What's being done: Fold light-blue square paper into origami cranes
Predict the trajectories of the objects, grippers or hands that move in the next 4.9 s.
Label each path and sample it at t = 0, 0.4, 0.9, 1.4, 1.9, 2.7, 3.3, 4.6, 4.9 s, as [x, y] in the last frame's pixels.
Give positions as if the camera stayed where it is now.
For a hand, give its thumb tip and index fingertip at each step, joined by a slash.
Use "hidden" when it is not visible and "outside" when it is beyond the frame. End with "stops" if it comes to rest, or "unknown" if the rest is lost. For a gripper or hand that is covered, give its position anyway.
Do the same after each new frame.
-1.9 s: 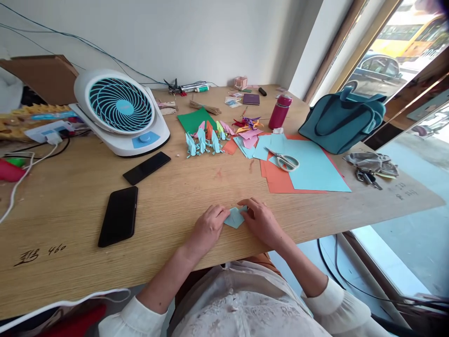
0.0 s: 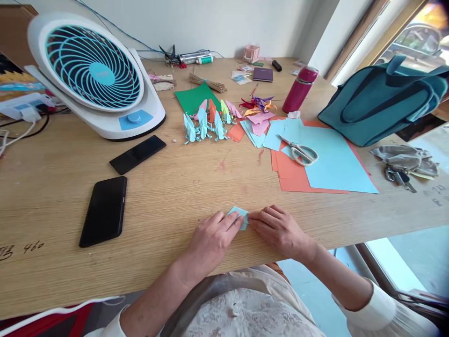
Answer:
left hand: [232, 230]/[243, 219] [233, 230]/[244, 219] [236, 226]/[240, 225] [239, 220]/[242, 223] [236, 215]/[240, 219] [237, 214]/[241, 218] [236, 215]/[243, 217] [234, 217]/[242, 219] [230, 217]/[242, 218]
right hand: [257, 227]/[250, 227] [255, 225]/[248, 222] [256, 220]/[250, 218] [253, 218]/[251, 222] [252, 212]/[255, 218] [252, 210]/[253, 214] [254, 209]/[253, 213] [267, 225]/[254, 221] [264, 221]/[254, 219]

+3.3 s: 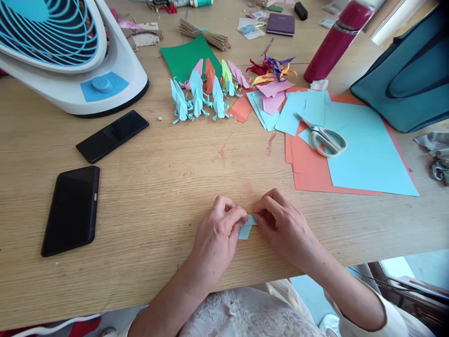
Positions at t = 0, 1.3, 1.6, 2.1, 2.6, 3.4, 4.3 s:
light-blue folded origami paper: [247, 226] [245, 228] [247, 224] [244, 225] [247, 240] [251, 247] [251, 245]
left hand: [236, 221]/[246, 223] [233, 221]/[244, 225] [229, 222]/[243, 223] [237, 221]/[241, 222] [245, 226]/[243, 229] [242, 255]/[254, 241] [240, 257]/[255, 244]
right hand: [259, 214]/[258, 219] [275, 237]/[259, 229] [273, 232]/[259, 227] [272, 235]/[258, 222] [259, 241]/[246, 229] [264, 253]/[250, 237] [265, 242]/[248, 220]

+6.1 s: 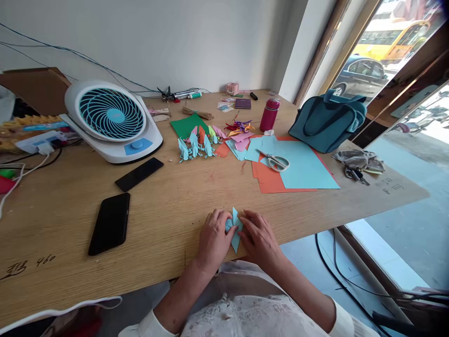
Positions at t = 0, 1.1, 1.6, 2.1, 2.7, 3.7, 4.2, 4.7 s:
light-blue folded origami paper: [234, 229] [236, 227] [234, 229] [237, 232] [241, 238] [243, 238] [244, 233] [248, 226]
left hand: [233, 225]/[233, 222] [237, 226]/[231, 231] [229, 228]/[222, 218] [226, 228]/[226, 220] [239, 231]/[242, 230] [248, 238]/[241, 240] [238, 222]/[237, 225] [238, 222]/[241, 225]
right hand: [243, 230]/[238, 220] [245, 230]/[240, 228] [234, 235]/[237, 234] [238, 234]/[240, 238] [242, 239]/[234, 244] [244, 238]/[238, 244] [245, 231]/[242, 238] [251, 220]/[243, 228]

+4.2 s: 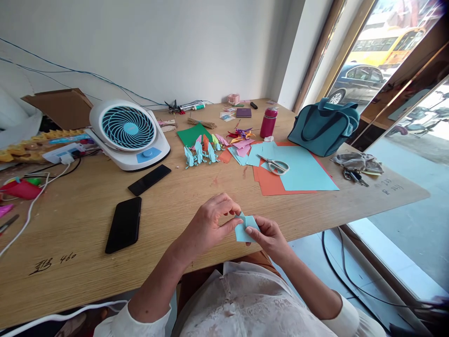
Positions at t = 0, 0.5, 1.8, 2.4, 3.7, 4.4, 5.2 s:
light-blue folded origami paper: [246, 228] [249, 222] [238, 219] [240, 222] [241, 224] [239, 225] [237, 226]
left hand: [239, 219]/[239, 220] [239, 218]/[242, 220] [236, 213]/[233, 214] [237, 216]/[237, 205] [244, 226]/[238, 228] [241, 220]/[234, 229] [232, 215]/[231, 232]
right hand: [246, 227]/[244, 234] [251, 217]/[244, 226] [240, 219]/[235, 224] [238, 223]/[234, 228] [237, 229]/[238, 236] stops

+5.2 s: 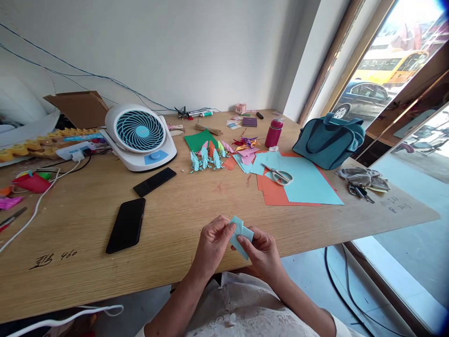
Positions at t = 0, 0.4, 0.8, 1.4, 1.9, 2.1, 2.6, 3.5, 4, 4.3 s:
light-blue folded origami paper: [240, 235] [241, 236] [240, 240] [234, 243] [240, 238] [235, 240] [233, 241] [229, 243] stops
left hand: [236, 223]/[234, 241] [245, 231]/[237, 239] [245, 234]/[237, 240] [238, 232]/[232, 243] [242, 239]/[237, 241] [237, 237]/[231, 246] [231, 234]/[226, 248] [229, 235]/[225, 244] [232, 239]/[225, 248] [232, 239]/[228, 247]
right hand: [238, 237]/[238, 246] [238, 237]/[239, 248] [238, 241]/[242, 253] [231, 246]/[241, 258] [236, 238]/[242, 251] [232, 241]/[237, 254] [232, 243]/[234, 255] stops

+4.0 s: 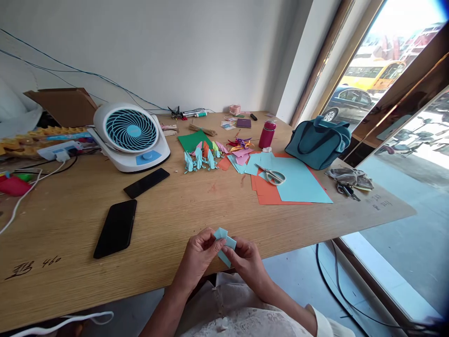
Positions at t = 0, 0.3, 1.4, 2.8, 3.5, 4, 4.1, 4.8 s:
light-blue folded origami paper: [224, 244] [224, 242] [226, 237] [226, 232] [230, 228] stops
left hand: [226, 239]/[220, 248] [227, 239]/[223, 248] [227, 234]/[222, 242] [220, 234]/[225, 234] [225, 229]/[228, 229] [237, 232]/[230, 237] [236, 230]/[231, 235] [232, 231]/[223, 243]
right hand: [223, 247]/[231, 259] [223, 244]/[230, 257] [223, 244]/[227, 258] [241, 225]/[235, 228] [240, 222]/[234, 224] [229, 226]/[234, 231] [230, 224]/[235, 230] [229, 227]/[232, 234]

